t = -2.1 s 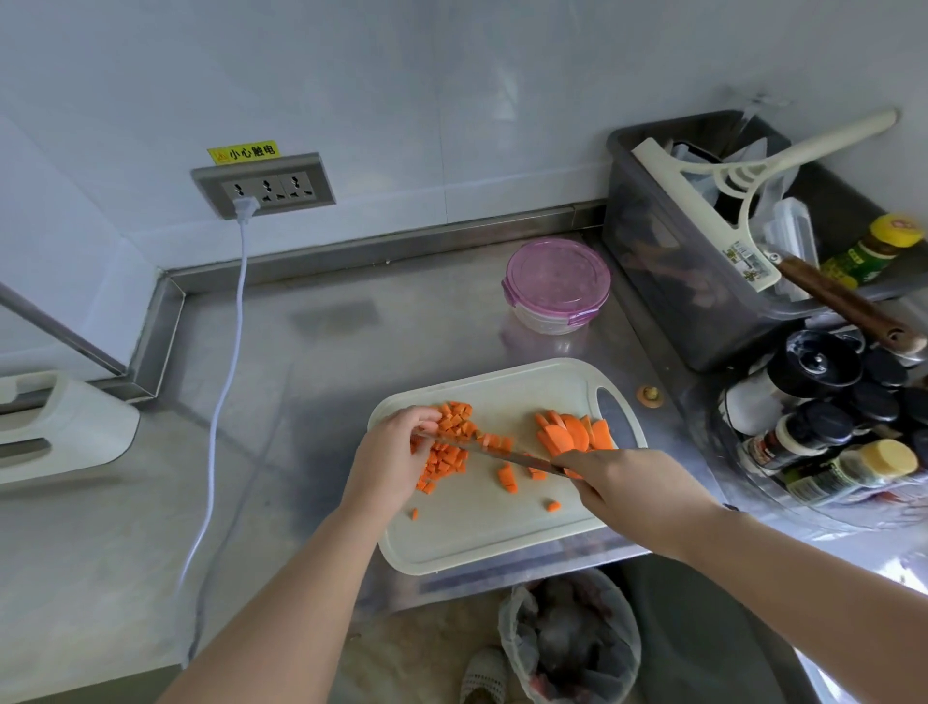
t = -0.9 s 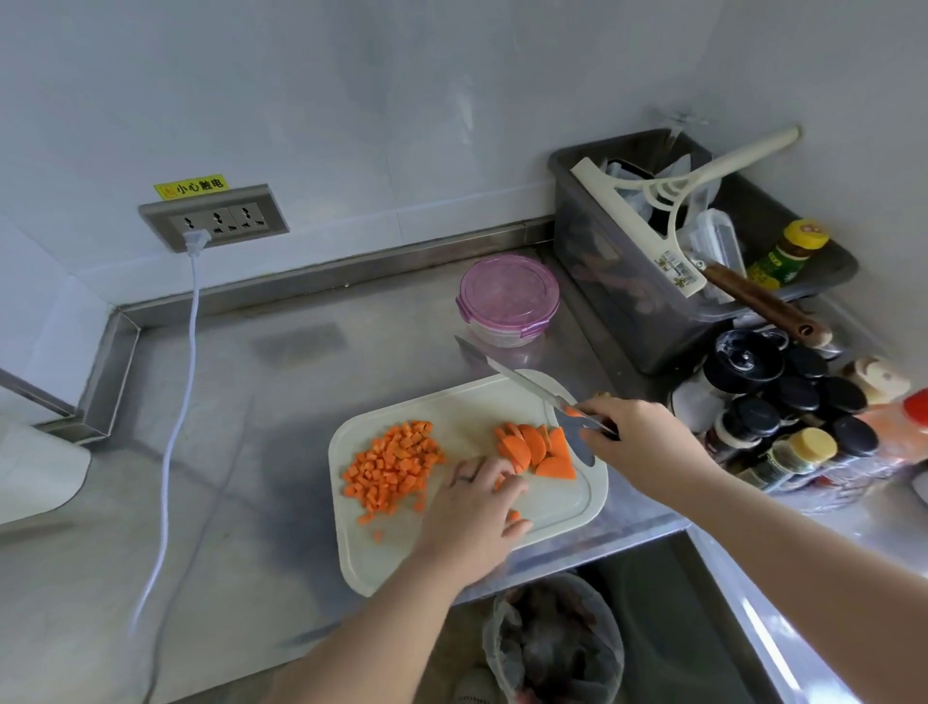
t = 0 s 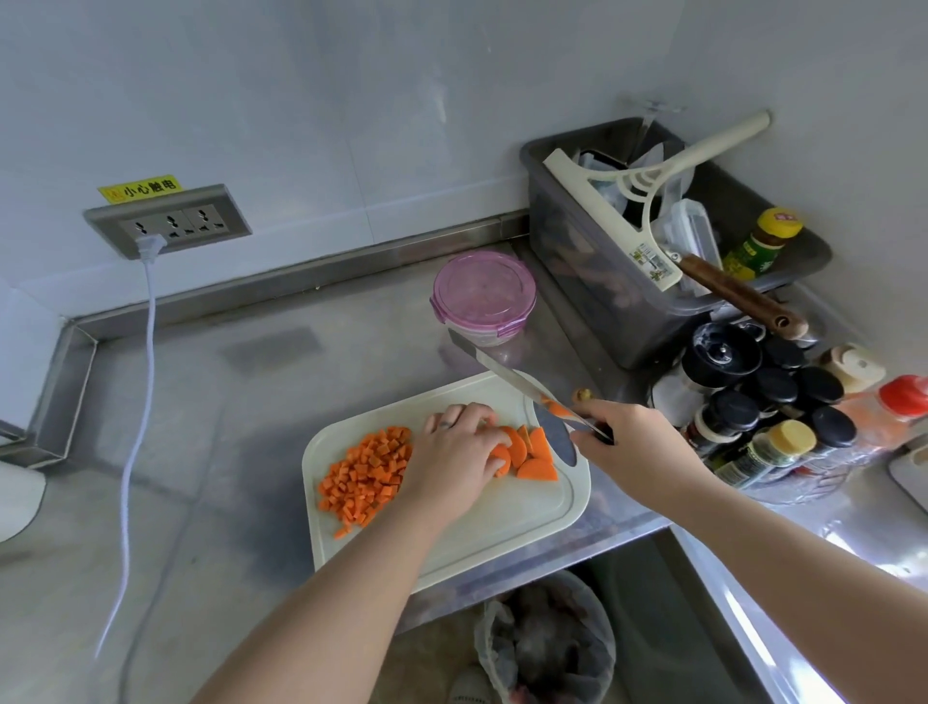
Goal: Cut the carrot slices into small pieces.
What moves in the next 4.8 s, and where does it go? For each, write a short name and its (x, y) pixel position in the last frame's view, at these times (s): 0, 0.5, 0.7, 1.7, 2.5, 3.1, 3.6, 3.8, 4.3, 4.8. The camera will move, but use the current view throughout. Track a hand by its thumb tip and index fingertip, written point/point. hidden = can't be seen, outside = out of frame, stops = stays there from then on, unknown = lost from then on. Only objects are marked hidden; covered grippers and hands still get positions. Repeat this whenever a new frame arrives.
kitchen knife: (539, 396) (544, 405) (544, 405) (549, 407) (538, 426) (505, 477) (504, 485) (500, 485) (496, 469) (490, 478)
small stack of carrot slices: (497, 456) (476, 479) (473, 480) (480, 480) (487, 495) (469, 499) (473, 474) stops
left hand: (502, 461)/(507, 442) (483, 487)/(477, 462) (477, 491)/(482, 463) (481, 491)/(491, 465) (493, 501)/(502, 477) (481, 508)/(458, 480) (470, 483)/(469, 461) (475, 475)/(465, 458) (473, 468)/(474, 469) (476, 472)/(472, 466)
right hand: (575, 425)/(559, 403) (582, 435)/(567, 420) (582, 436)/(566, 421) (588, 439)/(571, 421) (571, 455)/(556, 439) (544, 500)/(533, 513) (525, 524)/(521, 516) (519, 525)/(513, 507) (533, 521)/(521, 493) (532, 545)/(512, 497)

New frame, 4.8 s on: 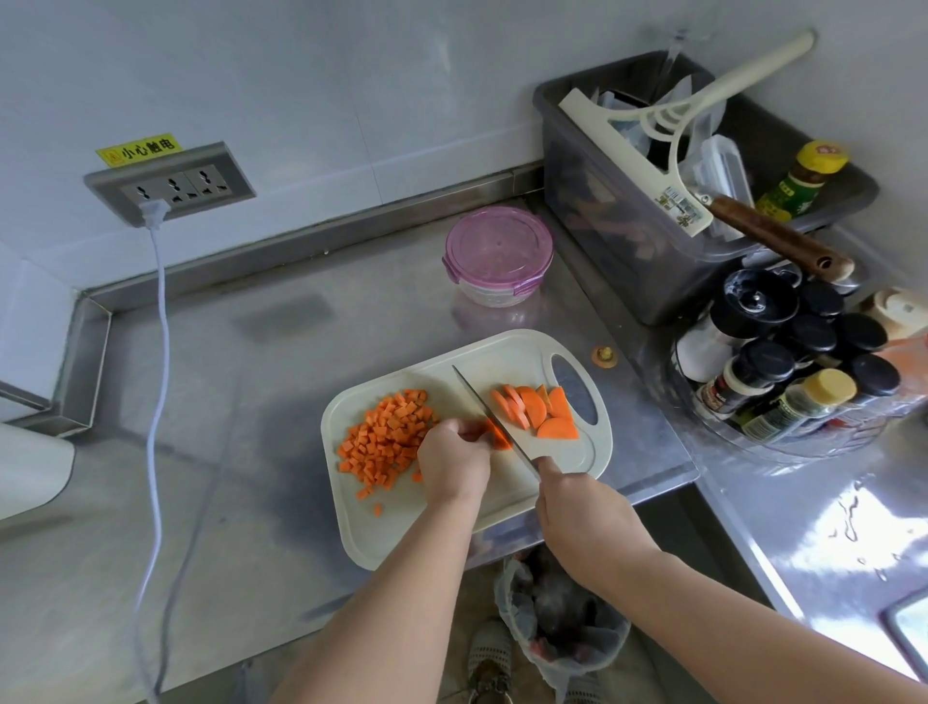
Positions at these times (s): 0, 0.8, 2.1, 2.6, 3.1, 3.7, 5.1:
small stack of carrot slices: (494, 434) (493, 431) (489, 434) (494, 434) (494, 434) (489, 436) (477, 457)
left hand: (494, 432)/(490, 426) (485, 427)/(483, 423) (481, 431)/(479, 424) (450, 422)/(462, 404) (500, 366)/(525, 384) (463, 443)/(479, 425) (467, 463)/(456, 442)
right hand: (553, 502)/(532, 456) (542, 471)/(531, 458) (543, 488)/(522, 464) (542, 488)/(523, 457) (543, 484)/(528, 461) (541, 492)/(524, 460) (558, 474)/(534, 445)

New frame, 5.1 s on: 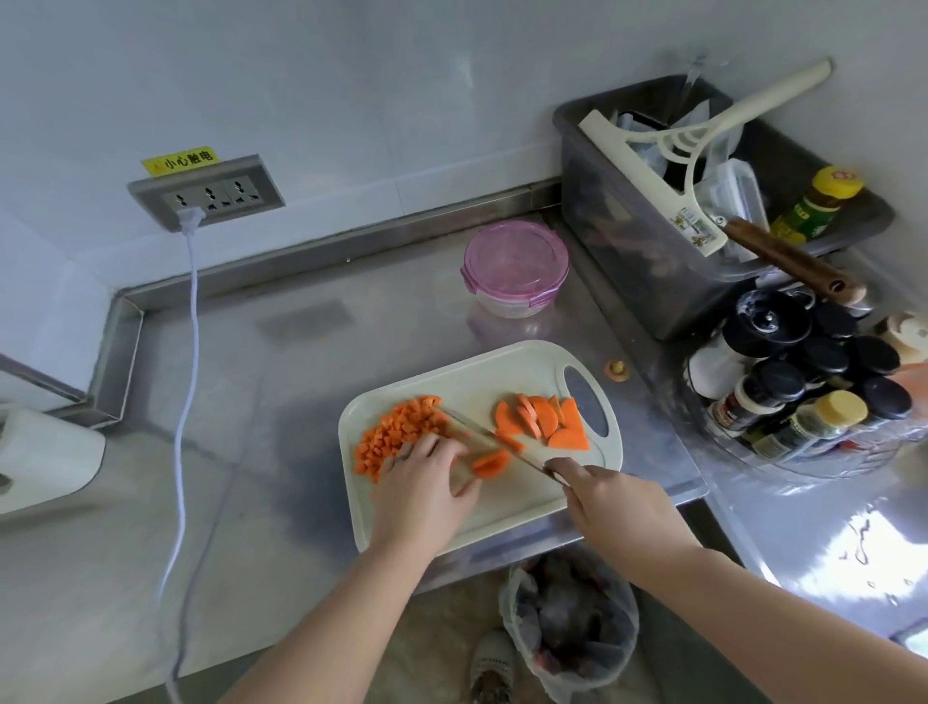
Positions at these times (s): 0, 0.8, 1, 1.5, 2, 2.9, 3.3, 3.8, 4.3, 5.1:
kitchen knife: (516, 454) (542, 468) (573, 422) (565, 424) (538, 456) (528, 457) (527, 459) (524, 459) (519, 463) (513, 452)
left hand: (478, 470)/(468, 449) (463, 417)/(466, 409) (472, 426)/(475, 421) (504, 452)/(503, 444) (497, 462)/(491, 437) (487, 461)/(481, 434) (497, 454)/(487, 432) (496, 452)/(487, 436) stops
right hand: (567, 484)/(544, 455) (608, 466)/(566, 450) (612, 450)/(609, 468) (598, 452)/(604, 473) (572, 482)/(568, 498) (554, 494)/(545, 478) (550, 504)/(544, 484) (563, 509)/(550, 476) (558, 527)/(544, 482) (550, 503)/(540, 484)

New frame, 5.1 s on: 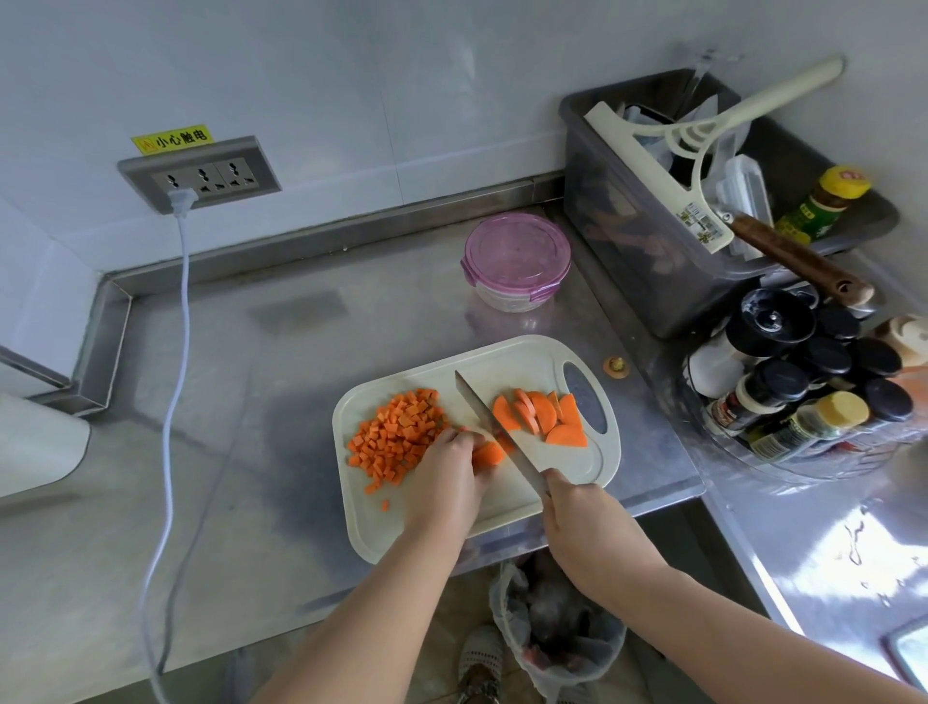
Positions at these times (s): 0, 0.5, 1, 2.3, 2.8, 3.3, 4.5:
kitchen knife: (512, 447) (505, 463) (509, 448) (508, 453) (511, 447) (505, 465) (530, 517)
small stack of carrot slices: (487, 454) (482, 454) (479, 455) (482, 449) (470, 442) (471, 480) (467, 483)
left hand: (494, 451)/(482, 434) (477, 455)/(473, 444) (474, 456)/(477, 445) (479, 447)/(471, 440) (484, 441)/(478, 463) (473, 479)/(466, 472) (471, 487)/(465, 489)
right hand: (549, 499)/(538, 480) (542, 523)/(528, 490) (540, 488)/(532, 492) (532, 498)/(527, 489) (531, 483)/(525, 486) (533, 502)/(530, 513) (573, 552)/(569, 556)

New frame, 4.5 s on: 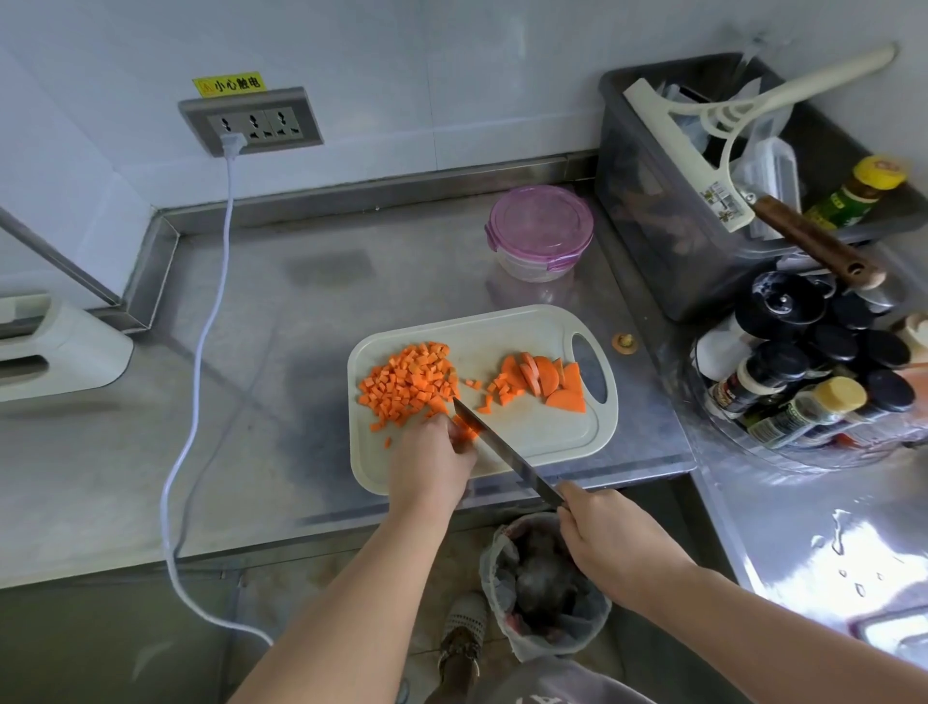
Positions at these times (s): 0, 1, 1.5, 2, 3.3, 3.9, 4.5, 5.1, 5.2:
kitchen knife: (521, 466) (547, 435) (538, 438) (528, 450) (524, 446) (514, 458) (508, 457) (497, 422) (494, 420)
small stack of carrot slices: (465, 431) (486, 432) (471, 438) (468, 430) (467, 424) (464, 425) (464, 423) (426, 412) (427, 412)
left hand: (468, 435)/(463, 437) (487, 428)/(490, 411) (480, 432)/(467, 424) (479, 424)/(462, 408) (481, 429)/(455, 402) (474, 430)/(453, 403) (472, 431)/(447, 409) (375, 376)/(413, 367) (403, 384)/(444, 392)
right hand: (556, 501)/(553, 506) (580, 471)/(577, 484) (573, 473)/(570, 484) (563, 484)/(565, 500) (557, 480)/(554, 486) (553, 491)/(547, 491) (560, 491)/(551, 489) (564, 429)/(533, 413) (563, 436)/(536, 418)

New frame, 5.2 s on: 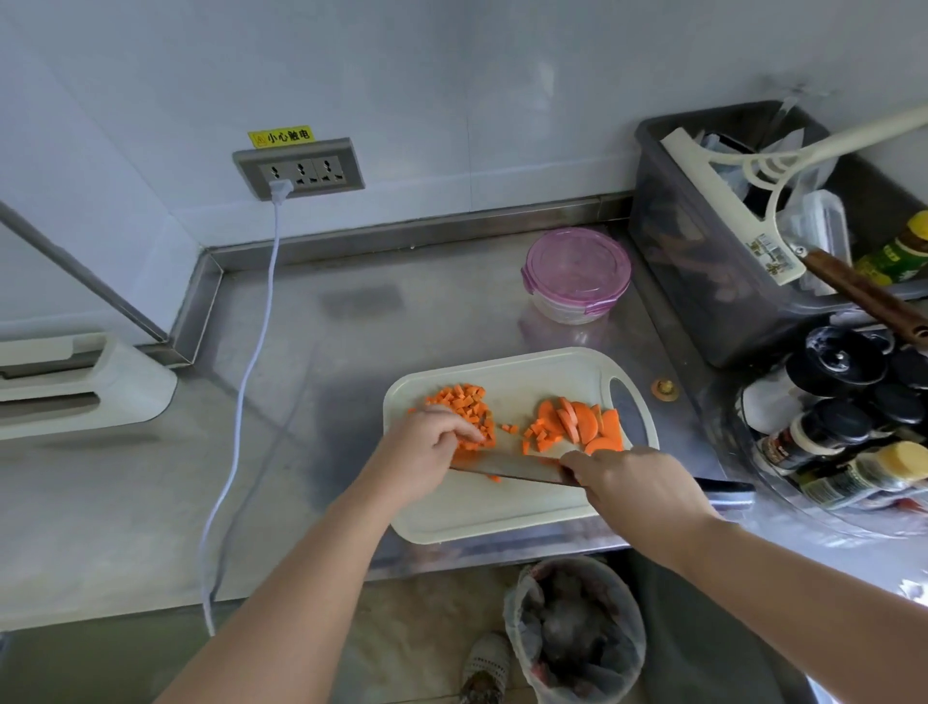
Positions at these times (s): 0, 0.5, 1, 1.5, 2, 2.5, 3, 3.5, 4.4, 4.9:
kitchen knife: (532, 469) (601, 408) (640, 397) (624, 392) (614, 395) (631, 391) (636, 392) (610, 419) (593, 451) (576, 454)
small stack of carrot slices: (554, 418) (554, 418) (554, 418) (554, 418) (554, 418) (565, 420) (551, 418) (546, 463) (546, 450) (543, 432)
left hand: (442, 431)/(482, 440) (454, 405)/(469, 389) (545, 440)/(546, 435) (506, 434)/(507, 421) (483, 431)/(494, 425) (590, 425)/(572, 410) (565, 427)/(556, 378) (556, 467)/(554, 442) (546, 451)/(547, 409) (536, 437)/(535, 404)
right hand: (605, 489)/(575, 468) (637, 438)/(623, 425) (660, 427)/(677, 449) (648, 428)/(658, 449) (637, 432)/(639, 448) (654, 424)/(665, 444) (656, 421)/(668, 435) (638, 455)/(631, 463) (620, 479)/(620, 500) (590, 487)/(586, 496)

